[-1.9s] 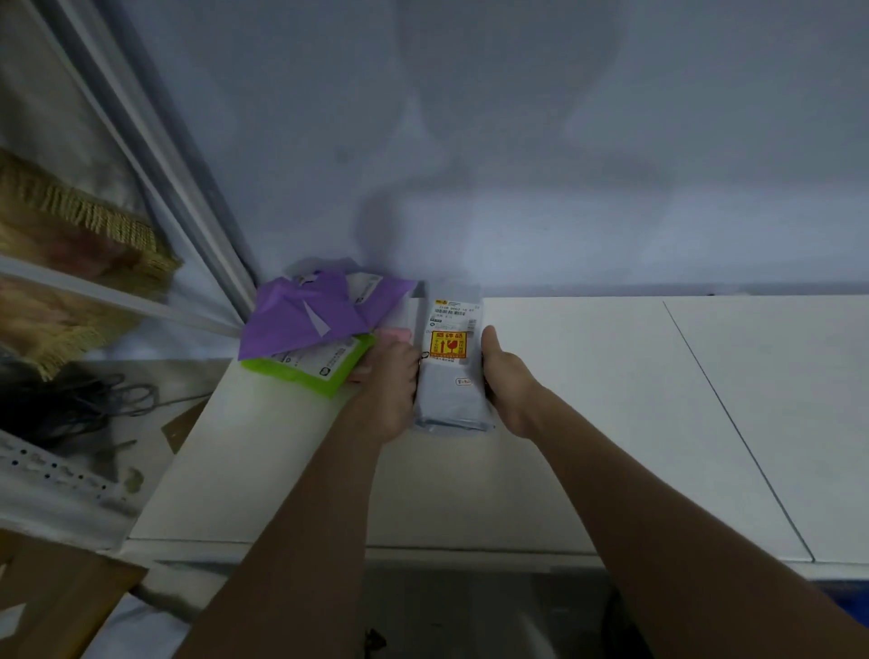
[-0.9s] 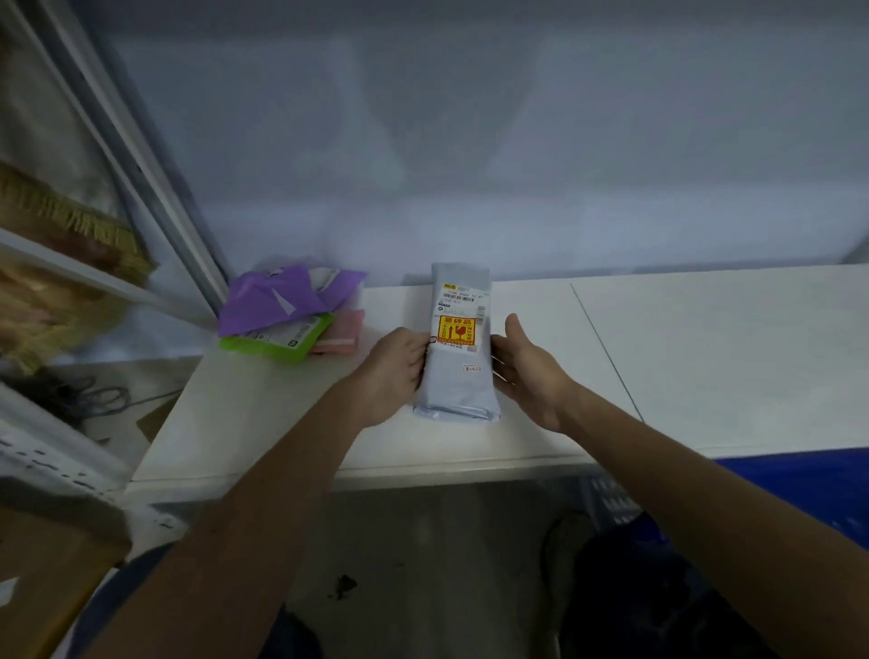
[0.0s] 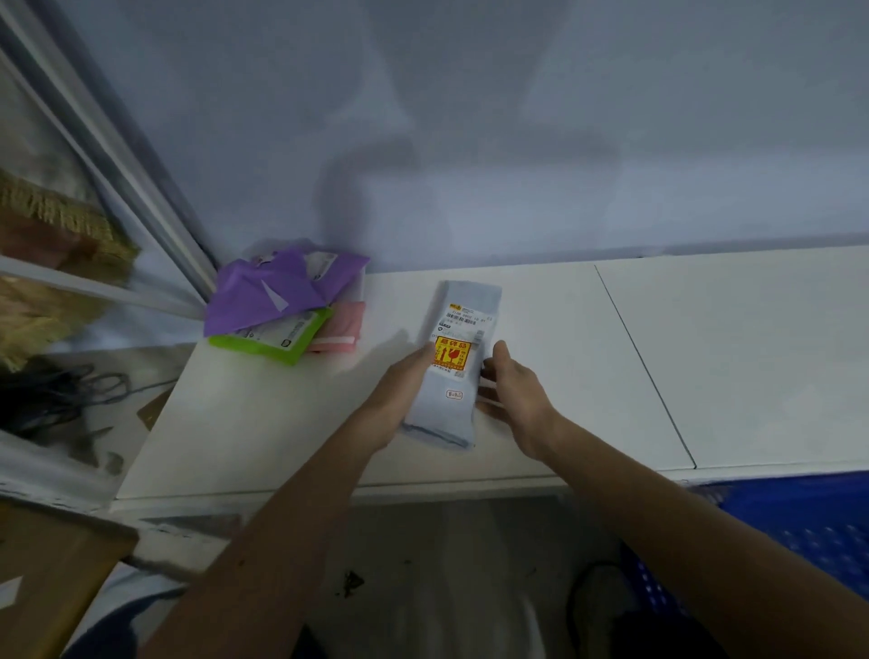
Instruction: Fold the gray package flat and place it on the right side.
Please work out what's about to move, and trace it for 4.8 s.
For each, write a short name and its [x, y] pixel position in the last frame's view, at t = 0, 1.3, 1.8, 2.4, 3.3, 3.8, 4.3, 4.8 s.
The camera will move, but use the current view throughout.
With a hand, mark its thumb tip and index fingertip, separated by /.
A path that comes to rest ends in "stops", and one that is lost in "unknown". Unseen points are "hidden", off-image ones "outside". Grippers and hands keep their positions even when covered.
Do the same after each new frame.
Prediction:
gray package with yellow sticker: [454, 363] [474, 366] [469, 368] [471, 365] [459, 374] stops
left hand: [437, 341]/[456, 362] [425, 355]/[424, 351] [423, 357]/[416, 340] [434, 353]/[426, 345] [396, 362]/[395, 346] [429, 366]/[428, 350] [421, 345]/[418, 332] [401, 336]/[381, 312]
right hand: [494, 346]/[466, 365] [439, 355]/[445, 350] [482, 347]/[484, 322] [454, 351]/[461, 325] [498, 334]/[501, 318] [444, 361]/[436, 340] [468, 339]/[471, 344] [500, 322]/[489, 314]

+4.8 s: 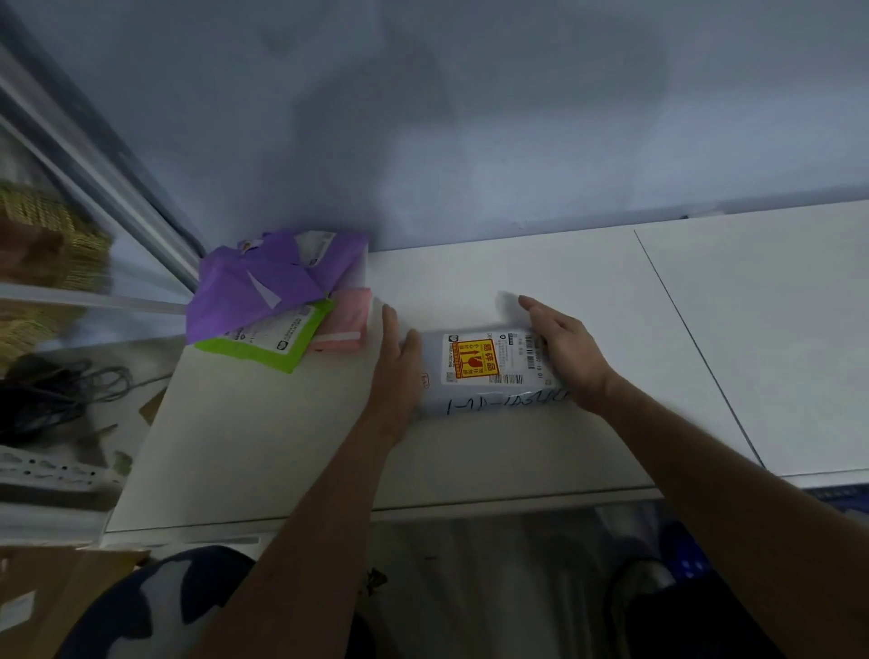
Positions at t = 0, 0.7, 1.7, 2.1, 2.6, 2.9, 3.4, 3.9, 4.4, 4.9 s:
gray package with yellow sticker: [486, 368] [483, 367] [481, 366] [481, 364] [484, 359] [483, 362] [490, 340] [479, 339] [488, 336] [470, 342]
left hand: [414, 331]/[390, 301] [407, 324]/[397, 301] [450, 405]/[445, 340] [432, 414]/[423, 333] [479, 399]/[474, 332] [441, 405]/[436, 333] [454, 368]/[438, 316] [479, 318]/[459, 298] [409, 335]/[404, 314] [410, 314]/[412, 328]
right hand: [531, 310]/[516, 298] [533, 304]/[512, 299] [501, 402]/[488, 325] [533, 400]/[517, 314] [485, 400]/[472, 317] [525, 395]/[509, 314] [482, 355]/[483, 300] [465, 344]/[473, 316] [392, 342]/[405, 300] [483, 302]/[491, 276]

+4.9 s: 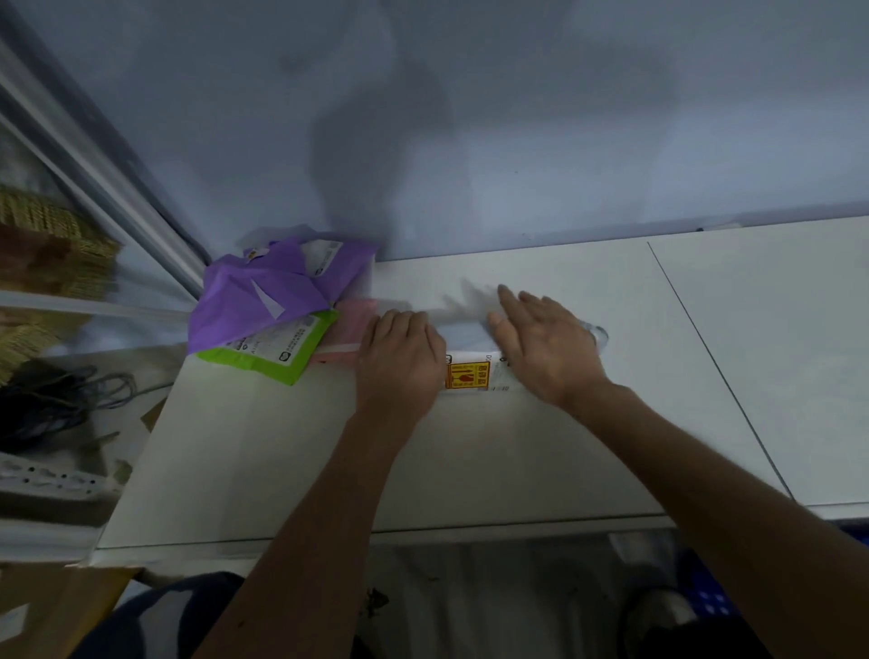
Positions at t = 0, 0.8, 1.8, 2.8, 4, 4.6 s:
gray package with yellow sticker: [478, 356] [476, 358] [479, 377] [452, 396] [485, 392] [481, 401]
left hand: [417, 326]/[418, 340] [425, 320]/[412, 316] [410, 350]/[413, 363] [528, 385]/[519, 349] [444, 392]/[429, 359] [431, 374]/[423, 359]
right hand: [493, 315]/[500, 288] [532, 301]/[515, 295] [531, 338]/[536, 352] [524, 370]/[530, 367] [434, 382]/[437, 343] [482, 370]/[498, 337]

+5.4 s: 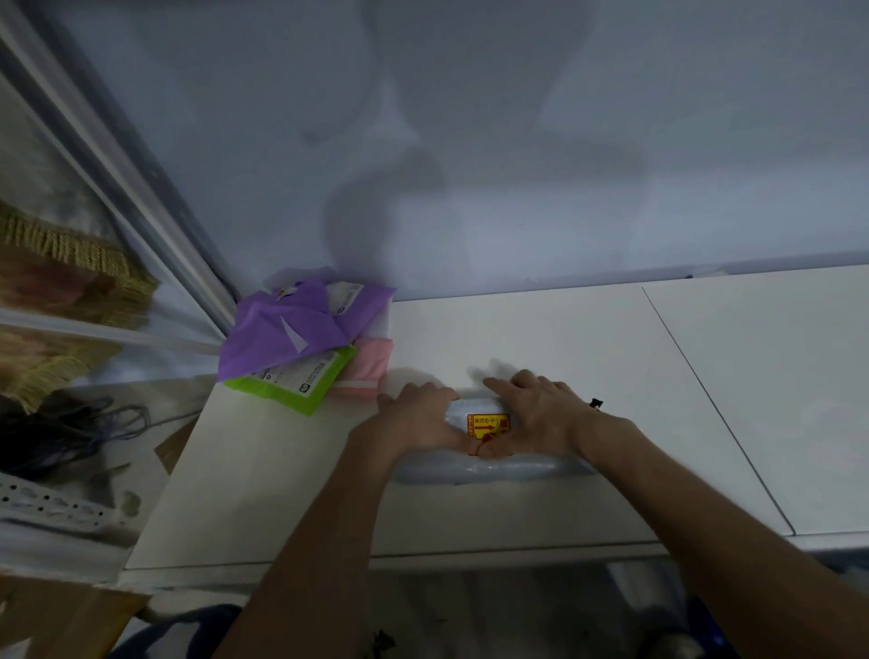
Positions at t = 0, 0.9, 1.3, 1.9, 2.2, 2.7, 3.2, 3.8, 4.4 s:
gray package with yellow sticker: [492, 436] [490, 436] [477, 417] [489, 386] [479, 404] [457, 422] [459, 368] [461, 383] [462, 386]
left hand: [482, 445]/[460, 415] [432, 422]/[408, 413] [406, 409]/[403, 405] [427, 433]/[428, 433] [445, 388]/[430, 396] [444, 335]/[451, 329] [435, 295]/[440, 283] [443, 335]/[443, 298] [441, 348]/[443, 329]
right hand: [477, 452]/[482, 382] [508, 411]/[547, 376] [522, 373]/[531, 383] [600, 276]/[531, 293] [521, 321]/[519, 317] [458, 322]/[447, 309] [456, 279]/[438, 262] [462, 324]/[445, 297] [494, 269]/[447, 317]

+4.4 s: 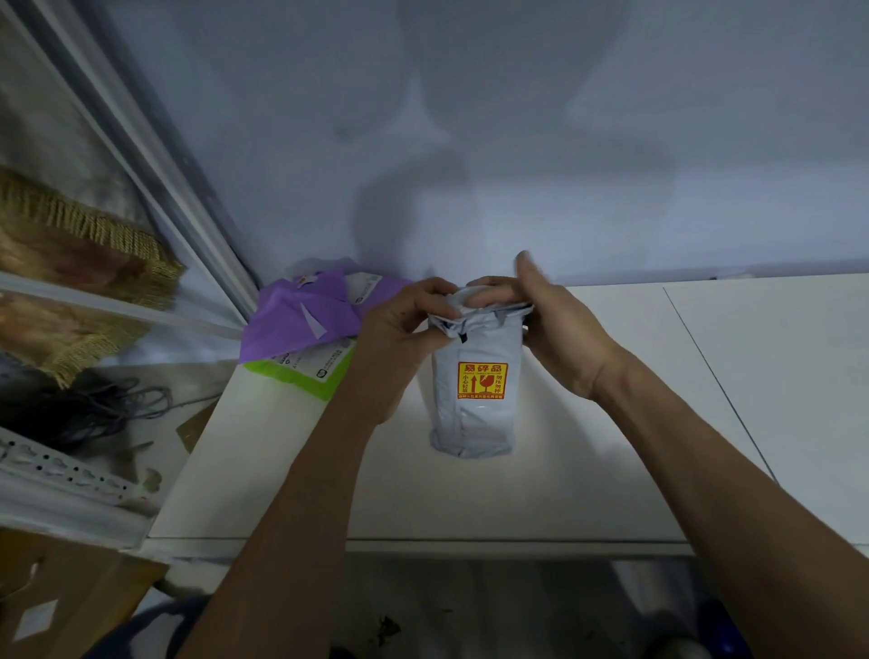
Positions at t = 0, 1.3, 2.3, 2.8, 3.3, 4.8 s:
gray package with yellow sticker: [477, 375] [518, 355] [462, 395] [467, 403] [486, 406] [503, 406]
left hand: [456, 338]/[459, 317] [470, 296]/[460, 314] [406, 363]/[410, 369] [393, 391]/[379, 371] [464, 383]/[453, 373] [423, 381]/[414, 364]
right hand: [512, 260]/[464, 306] [467, 341]/[461, 330] [483, 369]/[495, 350] [521, 371]/[523, 353] [514, 373]/[526, 365] [566, 377]/[571, 360]

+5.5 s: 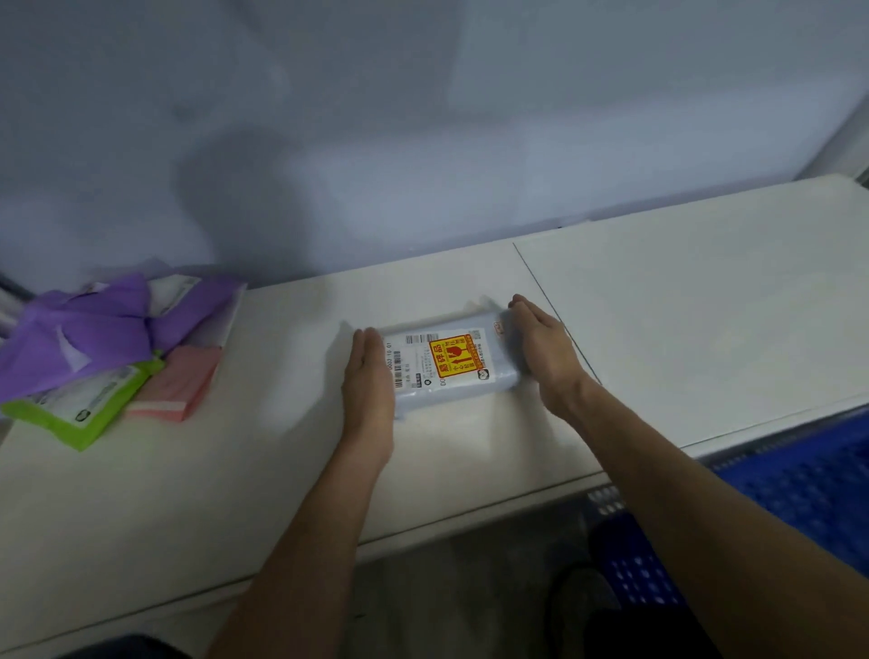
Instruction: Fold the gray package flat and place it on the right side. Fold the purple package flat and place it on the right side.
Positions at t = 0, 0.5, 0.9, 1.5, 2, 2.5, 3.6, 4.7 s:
gray package with yellow sticker: [449, 360] [531, 340] [591, 327] [590, 316] [586, 316] [620, 307] stops
purple package: [71, 340] [71, 340] [71, 340] [71, 340] [71, 340] [71, 340] [40, 344] [139, 293]
left hand: [369, 328]/[374, 330] [482, 287]/[502, 308] [561, 277]/[584, 293] [585, 270]/[595, 281] [581, 262]/[594, 280] [389, 232]/[383, 246] [38, 370]/[59, 383] [137, 328]/[130, 328]
right hand: [512, 317]/[514, 337] [624, 304]/[613, 330] [683, 302]/[669, 289] [681, 275]/[672, 280] [705, 262]/[694, 283] [497, 296]/[508, 284] [174, 356]/[203, 342] [240, 317]/[251, 341]

